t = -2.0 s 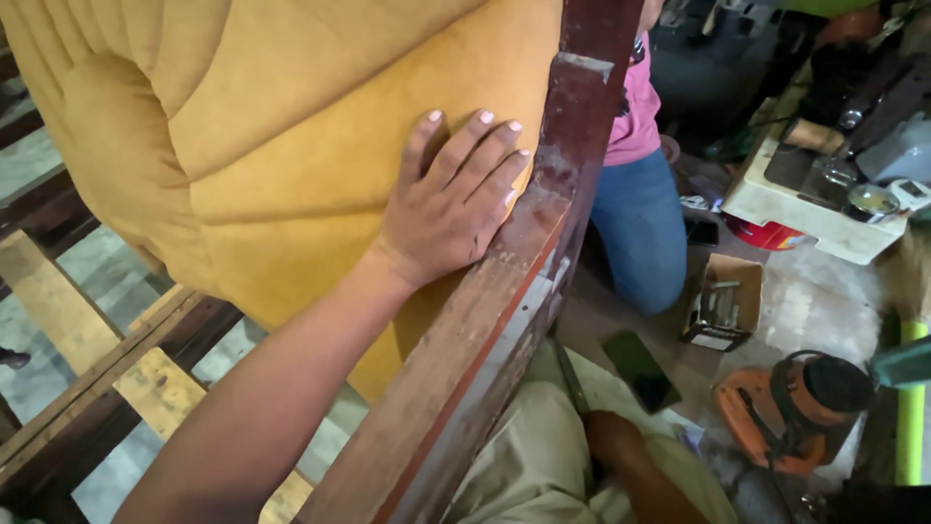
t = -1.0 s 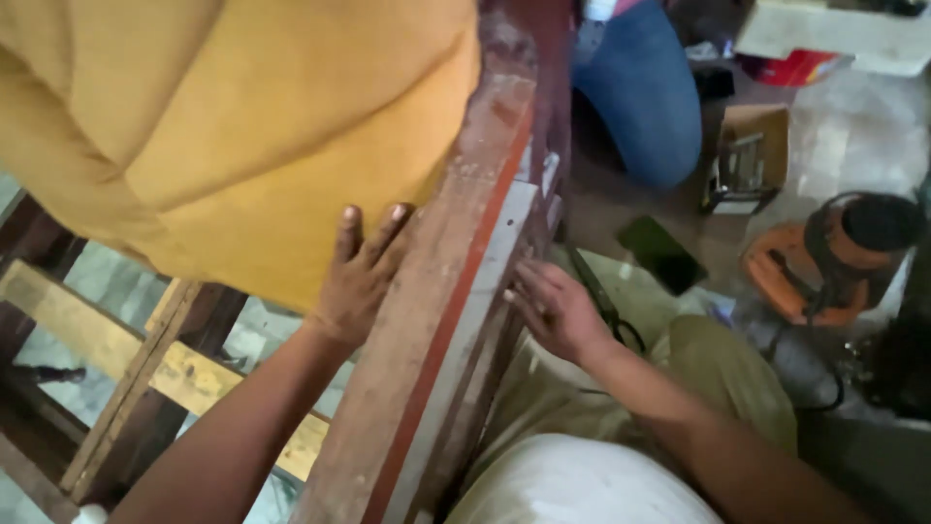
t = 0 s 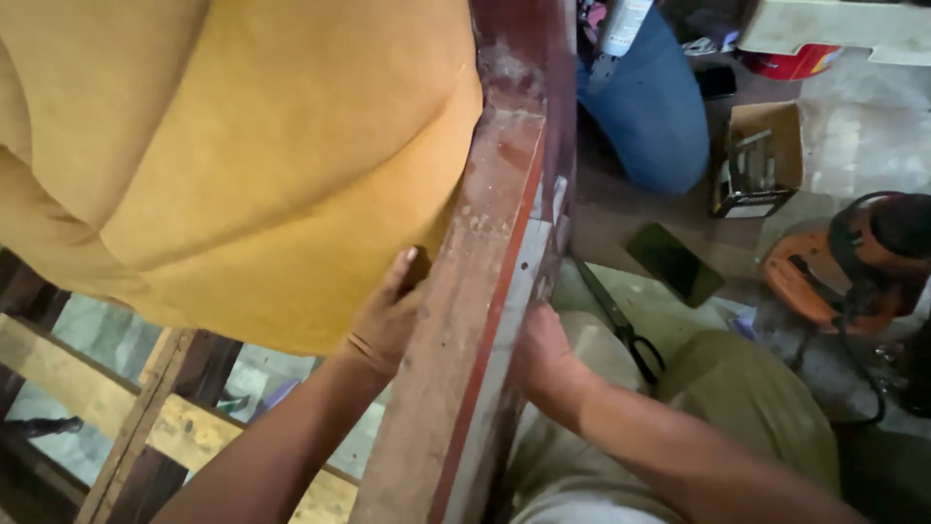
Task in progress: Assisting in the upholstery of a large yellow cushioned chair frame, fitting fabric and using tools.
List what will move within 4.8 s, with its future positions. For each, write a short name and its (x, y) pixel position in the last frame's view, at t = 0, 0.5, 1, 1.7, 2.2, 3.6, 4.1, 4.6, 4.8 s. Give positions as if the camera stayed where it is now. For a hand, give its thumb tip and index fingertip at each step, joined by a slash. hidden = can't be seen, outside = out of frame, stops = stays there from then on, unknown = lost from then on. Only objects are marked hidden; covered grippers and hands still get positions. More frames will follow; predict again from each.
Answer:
yellow upholstery fabric: (247, 175) (251, 187) (247, 183) (232, 181) (227, 182) (186, 198) (183, 179) (215, 155) (203, 155)
left hand: (437, 308)/(457, 274) (461, 295)/(473, 265) (464, 276)/(491, 265) (484, 280)/(499, 253) (489, 277)/(501, 254) (494, 273)/(505, 243) (497, 270)/(507, 238) (493, 279)/(511, 248) (488, 301)/(509, 268)
right hand: (525, 311)/(507, 286) (492, 341)/(478, 304) (503, 334)/(485, 300) (498, 317)/(469, 315) (466, 384)/(450, 356) (433, 238)/(439, 133) (453, 219)/(452, 131) (568, 269)/(571, 217) (604, 290)/(610, 252)

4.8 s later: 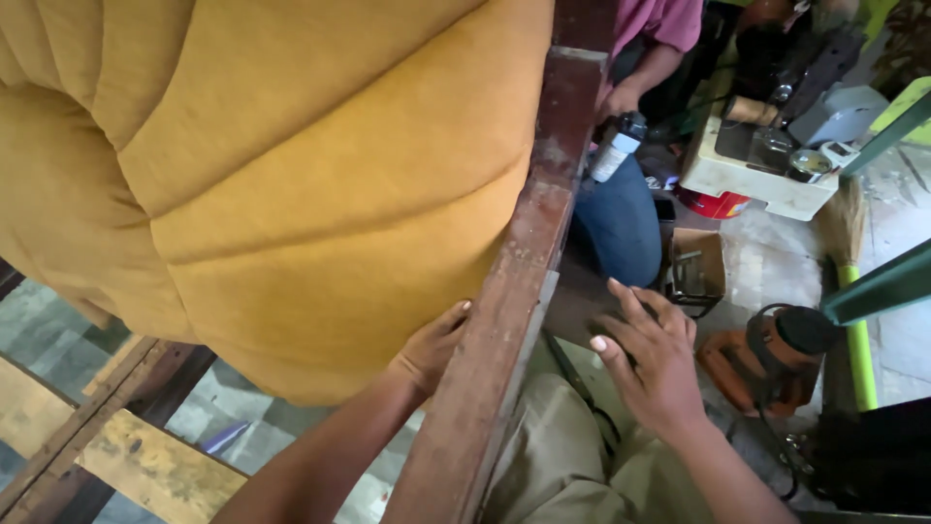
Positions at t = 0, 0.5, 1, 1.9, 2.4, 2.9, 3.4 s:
yellow upholstery fabric: (279, 196) (286, 204) (292, 199) (317, 192) (333, 188) (358, 202) (358, 202)
left hand: (483, 359)/(505, 332) (423, 410)/(449, 381) (465, 265)/(477, 223) (483, 267)/(502, 236) (461, 271)/(492, 232) (479, 425)/(499, 331) (356, 507)/(383, 464)
right hand: (595, 343)/(600, 316) (608, 401)/(610, 381) (595, 446)/(581, 433) (582, 452)/(580, 441) (579, 454)/(579, 448) (577, 443)/(572, 436) (604, 411)/(602, 407)

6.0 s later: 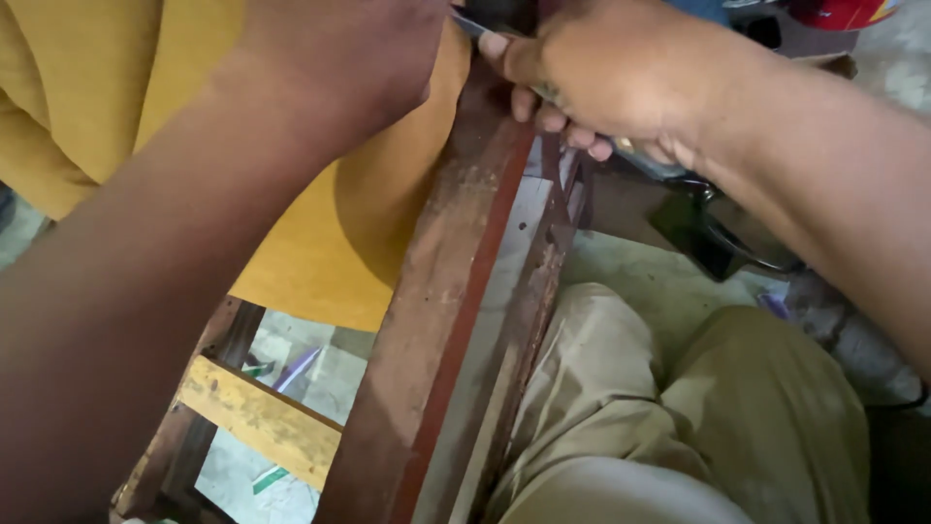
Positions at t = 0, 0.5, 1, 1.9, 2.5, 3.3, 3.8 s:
yellow upholstery fabric: hidden hidden (192, 70) (150, 94) (161, 103) (161, 87) (126, 82)
right hand: (486, 47)/(534, 116) (486, 45)/(509, 98) (480, 43)/(511, 93) (484, 44)/(531, 113) (495, 56)/(542, 118) (489, 54)/(536, 115) (489, 58)/(534, 114)

